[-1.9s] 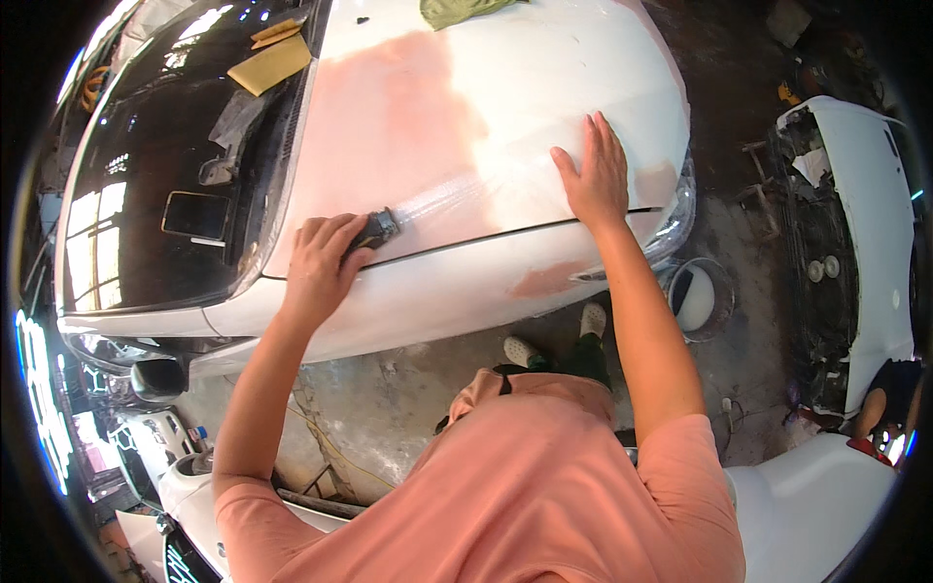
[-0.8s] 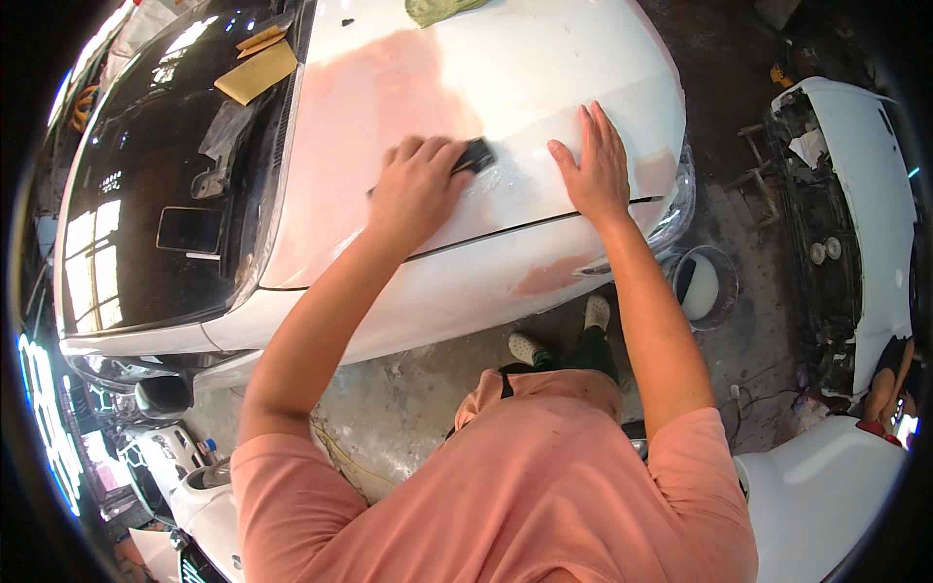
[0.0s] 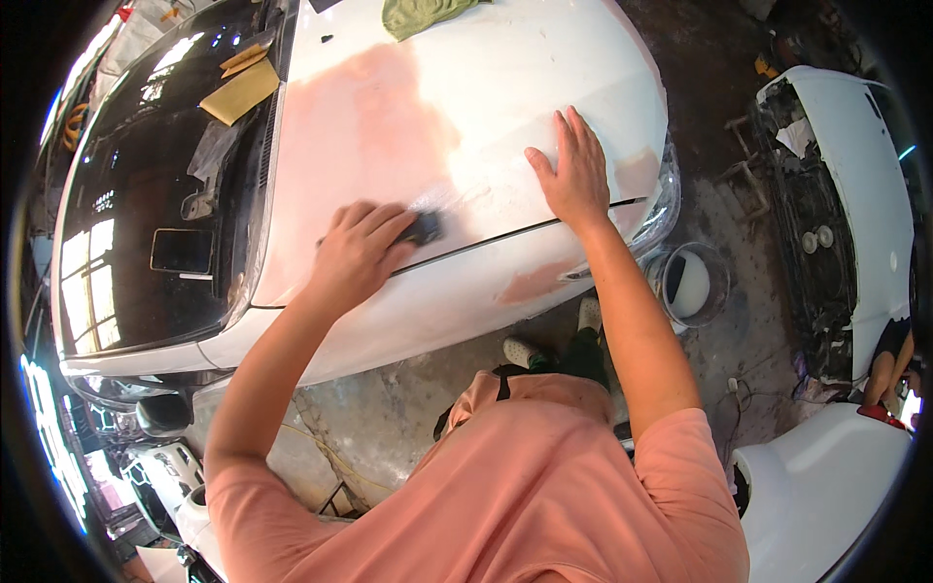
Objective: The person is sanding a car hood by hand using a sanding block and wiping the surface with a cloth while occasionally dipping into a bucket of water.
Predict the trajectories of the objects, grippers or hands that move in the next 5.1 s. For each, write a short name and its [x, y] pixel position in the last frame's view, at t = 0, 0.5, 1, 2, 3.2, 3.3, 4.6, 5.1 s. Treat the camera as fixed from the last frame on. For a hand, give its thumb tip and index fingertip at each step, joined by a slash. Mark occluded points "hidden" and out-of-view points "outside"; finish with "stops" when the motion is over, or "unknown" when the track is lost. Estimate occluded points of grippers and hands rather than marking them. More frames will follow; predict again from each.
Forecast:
black sanding block wrapped in sandpaper: [383, 235] [435, 200] [438, 191] [383, 237] [359, 411] [363, 409] [707, 261] [715, 288]
left hand: [412, 243]/[414, 211] [455, 220]/[462, 186] [450, 214]/[455, 182] [417, 245]/[418, 211] [343, 410]/[334, 389] [346, 409]/[337, 387] [688, 259]/[663, 222] [683, 317]/[676, 297]
right hand: [529, 152]/[562, 115] [529, 151]/[560, 114] [531, 151]/[561, 113] [549, 148]/[566, 115] [343, 310]/[324, 245] [351, 305]/[334, 239] [727, 292]/[698, 259] [725, 269]/[715, 271]

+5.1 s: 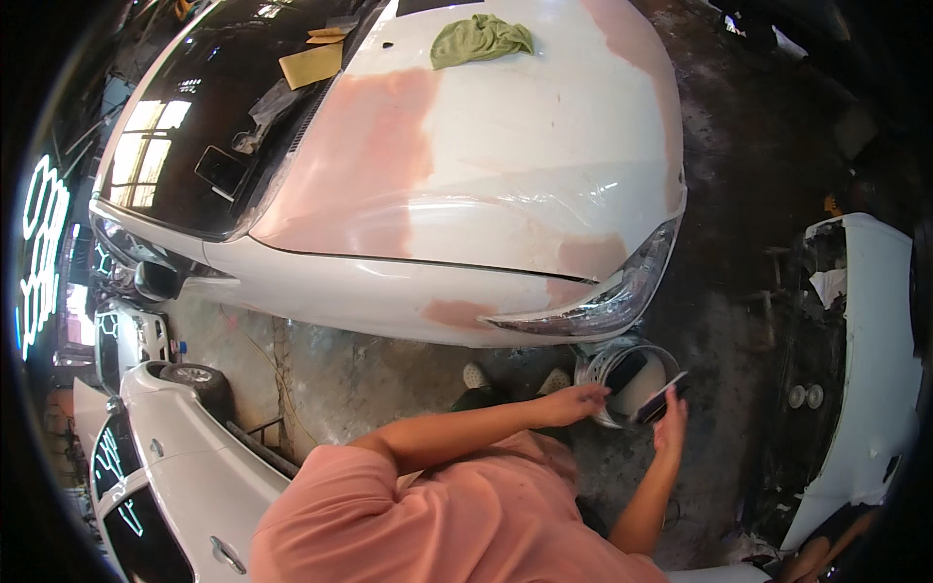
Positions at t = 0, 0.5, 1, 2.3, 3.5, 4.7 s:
black sanding block wrapped in sandpaper: [659, 399] [625, 392] [658, 377] [431, 243] [361, 242] [313, 232]
left hand: [600, 410]/[608, 389] [498, 415]/[495, 402] [345, 311]/[348, 300] unknown
right hand: [675, 386]/[668, 383] [614, 389]/[620, 390] [647, 372]/[660, 363] [424, 264]/[402, 234] [347, 262]/[328, 233] [301, 253]/[289, 228]

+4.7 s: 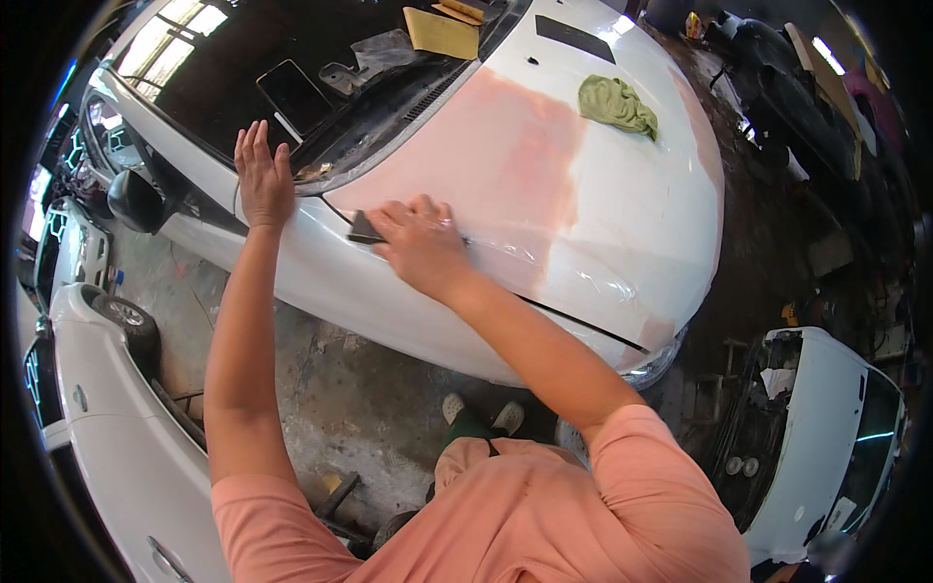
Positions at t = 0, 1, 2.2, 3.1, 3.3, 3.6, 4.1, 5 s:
black sanding block wrapped in sandpaper: [405, 233] [393, 221] [471, 275] [416, 242] [529, 237] [515, 214] [477, 227] [450, 241]
right hand: [381, 252]/[373, 217] [372, 239]/[367, 205] [445, 290]/[437, 255] [397, 259]/[386, 226] [513, 252]/[514, 218] [502, 201]/[526, 184] [538, 224]/[510, 218] [618, 265]/[643, 272]

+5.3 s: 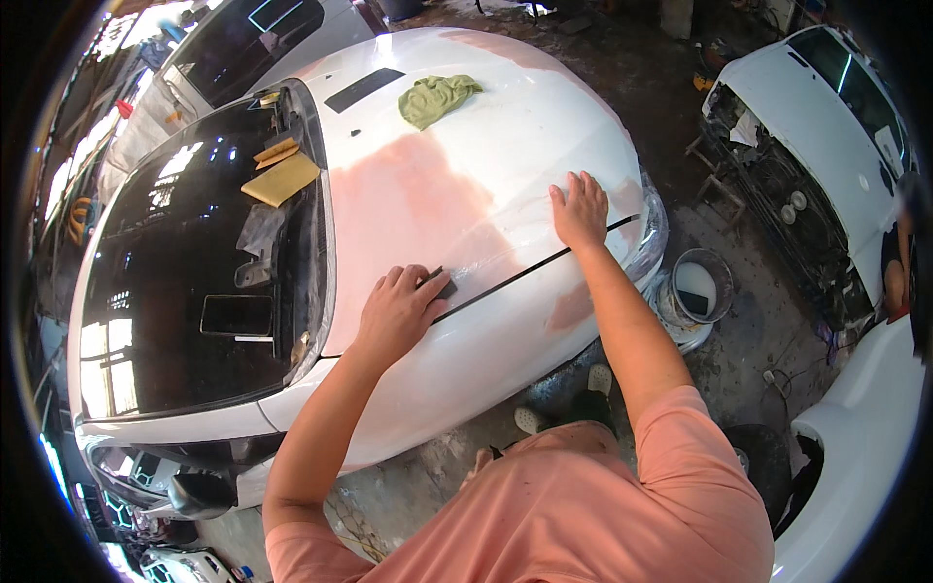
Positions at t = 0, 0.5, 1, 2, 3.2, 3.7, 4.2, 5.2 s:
black sanding block wrapped in sandpaper: [415, 300] [448, 262] [463, 252] [485, 234] [413, 303] [433, 289] [451, 270] [478, 247]
left hand: [444, 307]/[445, 276] [473, 265]/[475, 244] [487, 255]/[488, 237] [509, 243]/[507, 222] [454, 302]/[457, 281] [469, 290]/[478, 271] [486, 275]/[491, 257] [496, 260]/[502, 241]

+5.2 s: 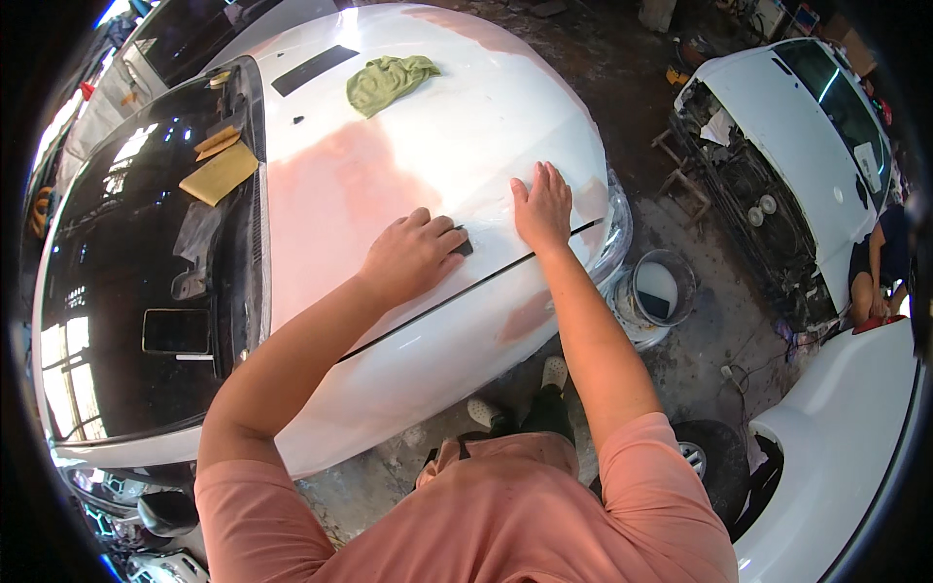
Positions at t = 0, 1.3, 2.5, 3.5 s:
black sanding block wrapped in sandpaper: [426, 254] [433, 192] [307, 346] [282, 356]
left hand: [445, 269]/[452, 247] [438, 150]/[419, 113] [263, 323]/[254, 294] [232, 336]/[239, 302]
right hand: [515, 182]/[541, 164] [522, 181]/[544, 160] [472, 221]/[501, 188] [340, 390]/[331, 338]

